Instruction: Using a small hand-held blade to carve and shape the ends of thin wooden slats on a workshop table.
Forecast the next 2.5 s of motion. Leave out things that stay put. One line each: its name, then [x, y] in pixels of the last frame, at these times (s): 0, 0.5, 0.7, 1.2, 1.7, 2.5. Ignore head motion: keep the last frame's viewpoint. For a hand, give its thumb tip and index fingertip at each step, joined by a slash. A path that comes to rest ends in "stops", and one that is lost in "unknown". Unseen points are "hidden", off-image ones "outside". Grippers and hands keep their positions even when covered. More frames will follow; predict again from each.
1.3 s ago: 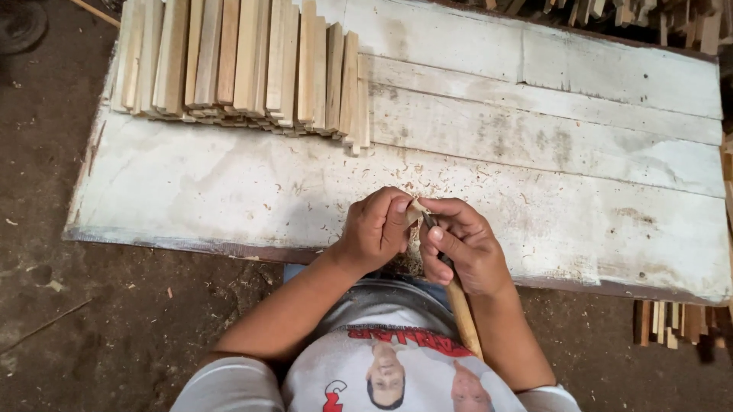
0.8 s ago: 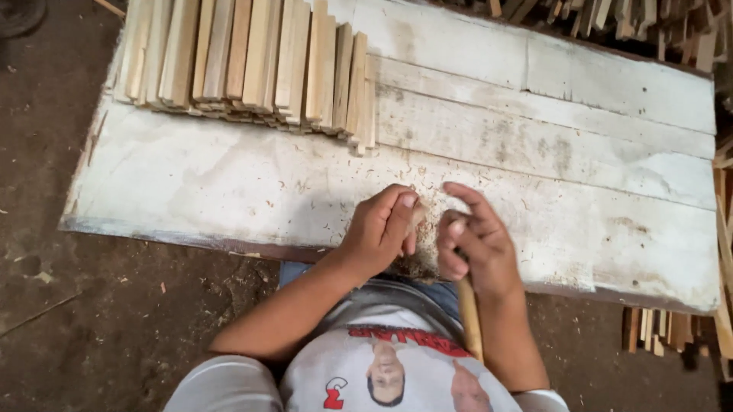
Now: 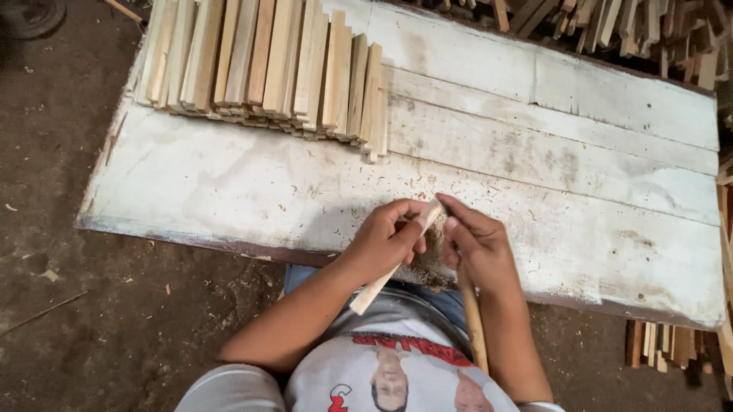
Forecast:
carving knife with long wooden handle: [468, 294] [473, 286] [459, 294] [551, 248] [576, 197] [567, 202]
thin pale wooden slat: [396, 257] [384, 268] [383, 260] [376, 155] [380, 112] [382, 100]
left hand: [419, 222]/[430, 214] [413, 233]/[424, 222] [413, 223]/[423, 212] [399, 127]/[387, 127] [362, 60]/[368, 62] [445, 158]/[438, 151]
right hand: [450, 224]/[439, 199] [464, 213]/[457, 183] [445, 228]/[438, 192] [575, 142]/[566, 136] [600, 103]/[607, 101] [585, 118]/[588, 119]

